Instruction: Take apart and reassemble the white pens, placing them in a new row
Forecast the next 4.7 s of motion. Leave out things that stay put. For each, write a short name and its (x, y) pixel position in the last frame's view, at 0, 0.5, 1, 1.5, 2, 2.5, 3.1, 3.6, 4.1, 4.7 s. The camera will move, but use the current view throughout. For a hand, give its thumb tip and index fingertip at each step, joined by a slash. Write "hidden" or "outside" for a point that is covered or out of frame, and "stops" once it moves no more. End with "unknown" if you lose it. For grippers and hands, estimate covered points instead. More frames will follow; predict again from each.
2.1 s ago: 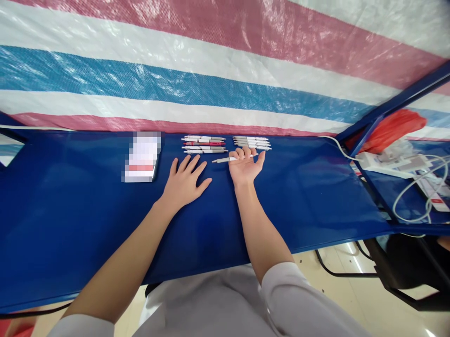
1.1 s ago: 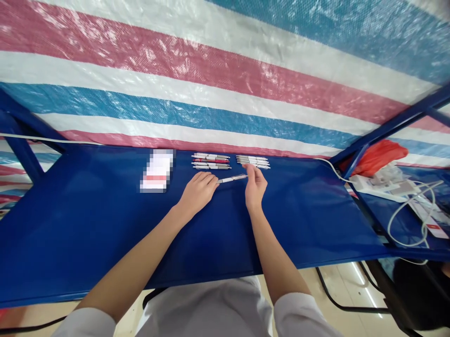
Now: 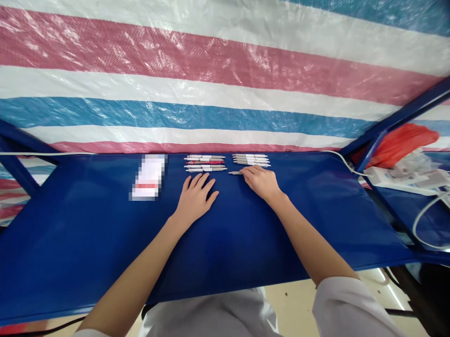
white pen with grey grip: (240, 172) (244, 166) (245, 165) (246, 166) (254, 167) stops
white pen barrel: (198, 169) (198, 169) (198, 169) (198, 169) (198, 169) (198, 169) (207, 170) (209, 174) (207, 191) (210, 188)
left hand: (216, 192)/(215, 181) (215, 192)/(214, 180) (215, 192)/(214, 181) (214, 192)/(212, 182) (205, 194)/(205, 182) (203, 196)/(203, 183) (205, 175)/(210, 169) (204, 176)/(211, 173) (213, 188)/(217, 182) (216, 184)/(219, 185)
right hand: (247, 174)/(240, 172) (251, 167)/(245, 167) (251, 166)/(245, 167) (249, 167)/(241, 165) (218, 189)/(216, 181) (214, 194)/(214, 182) (217, 192)/(215, 182) (218, 191)/(216, 181) (223, 166)/(223, 163) (223, 160)/(225, 161)

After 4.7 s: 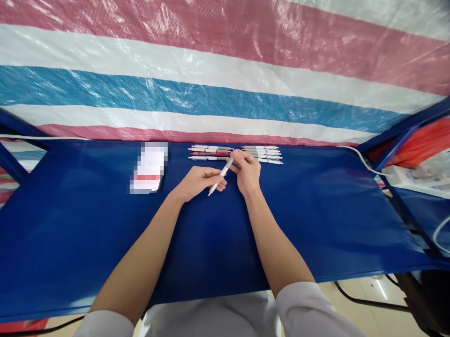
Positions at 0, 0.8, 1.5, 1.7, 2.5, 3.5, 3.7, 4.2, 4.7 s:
white pen barrel: (217, 183) (215, 181) (216, 181) (216, 182) (216, 181) (220, 172) (219, 171) (218, 172) (215, 180)
left hand: (224, 178)/(226, 179) (222, 176)/(226, 178) (224, 176)/(226, 173) (223, 176)/(227, 176) (223, 176)/(227, 177) (224, 178)/(225, 172) (223, 176)/(224, 172) (223, 176)/(223, 170) (223, 177)/(226, 175)

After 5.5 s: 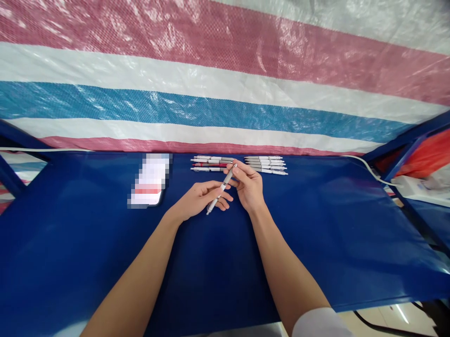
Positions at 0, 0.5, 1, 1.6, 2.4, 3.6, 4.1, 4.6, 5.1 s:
white pen barrel: (216, 199) (221, 186) (216, 195) (215, 202) (212, 201) (201, 182) (201, 184) (204, 184) (210, 184)
grey pen grip section: (230, 175) (231, 174) (230, 172) (233, 170) (252, 156) (225, 170) (224, 170) hidden hidden
thin dark ink refill: hidden hidden hidden hidden (221, 179) (201, 159) (201, 159) (215, 166) (218, 175)
left hand: (226, 189)/(231, 189) (225, 188)/(225, 185) (224, 186)/(225, 184) (225, 191)/(230, 191) (218, 190)/(224, 185) (203, 173)/(203, 167) (204, 174)/(203, 167) (209, 176)/(212, 170) (212, 185)/(215, 179)
right hand: (233, 169)/(233, 162) (230, 169)/(232, 162) (232, 167)/(234, 161) (237, 165)/(235, 158) (258, 152)/(259, 145) (228, 173)/(223, 176) (226, 173)/(219, 173) (229, 167)/(228, 162) (226, 170)/(224, 169)

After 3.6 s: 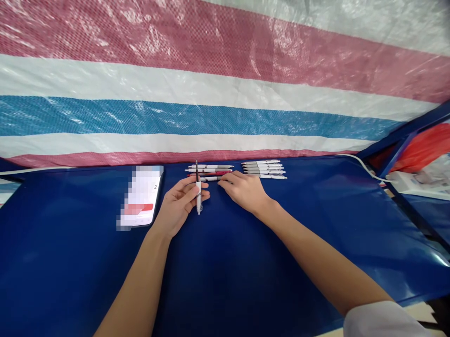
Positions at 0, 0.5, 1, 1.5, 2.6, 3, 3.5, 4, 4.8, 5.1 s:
white pen barrel: (198, 197) (199, 199) (202, 199) (208, 197) (202, 199) (205, 199) (210, 198) (210, 199) (208, 201) (206, 198)
thin dark ink refill: (197, 171) (197, 172) (213, 178) (217, 188) (240, 183) (233, 195) (234, 194) (233, 197) (233, 200) (234, 197)
left hand: (200, 187)/(199, 179) (201, 188)/(199, 179) (207, 190)/(209, 182) (211, 199)/(213, 191) (206, 194)/(207, 186) (205, 192)/(204, 186) (211, 191)/(209, 184) (212, 193)/(212, 185) (212, 201)/(207, 190) (215, 203)/(210, 197)
right hand: (226, 182)/(221, 185) (225, 183)/(217, 183) (229, 179)/(226, 173) (225, 183)/(222, 181) (253, 172)/(250, 165) (240, 180)/(234, 176) (238, 180)/(232, 179) (237, 183)/(231, 182) (239, 186)/(238, 183) (240, 184)/(238, 179)

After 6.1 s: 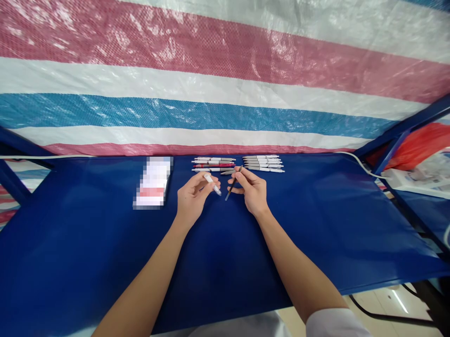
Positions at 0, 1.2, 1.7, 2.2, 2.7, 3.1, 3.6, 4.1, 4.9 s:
white pen barrel: (212, 183) (208, 183) (211, 186) (210, 187) (217, 186) (215, 194) (215, 190) (217, 188) (211, 185)
thin dark ink refill: (233, 184) (234, 185) (234, 187) (234, 187) (239, 180) (237, 177) (230, 180) (228, 181) (219, 178)
left hand: (215, 183)/(212, 177) (210, 179)/(208, 170) (211, 180)/(210, 172) (213, 182)/(212, 172) (220, 190)/(222, 181) (221, 193)/(225, 185) (218, 190)/(224, 183) (219, 190)/(224, 184) (212, 188)/(217, 180)
right hand: (236, 173)/(233, 168) (236, 183)/(227, 177) (240, 172)/(237, 168) (241, 172)/(237, 170) (251, 166)/(249, 163) (254, 159)/(251, 157) (241, 172)/(239, 172) (232, 176)/(231, 177) (224, 172)/(221, 172)

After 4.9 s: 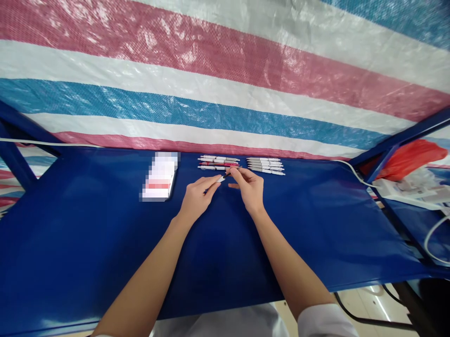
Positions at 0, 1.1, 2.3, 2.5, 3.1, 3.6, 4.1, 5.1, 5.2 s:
white pen barrel: (219, 181) (213, 175) (214, 184) (213, 185) (218, 191) (219, 191) (221, 191) (225, 187) (226, 187)
grey pen grip section: hidden (232, 172) (236, 179) (239, 176) (254, 164) (253, 164) (237, 171) stops
thin dark ink refill: (227, 174) (223, 164) (223, 169) (224, 171) (233, 178) (234, 178) (229, 180) hidden hidden
left hand: (219, 183)/(224, 177) (215, 177)/(215, 171) (220, 181)/(220, 177) (220, 183)/(220, 178) (226, 190)/(226, 188) (227, 190)/(227, 187) stops
right hand: (233, 169)/(229, 169) (236, 171)/(231, 172) (237, 175)/(236, 170) (239, 173)/(239, 168) (254, 162)/(256, 158) (254, 161)/(257, 156) (238, 171)/(240, 164) (235, 174)/(241, 174) (236, 174)/(240, 172)

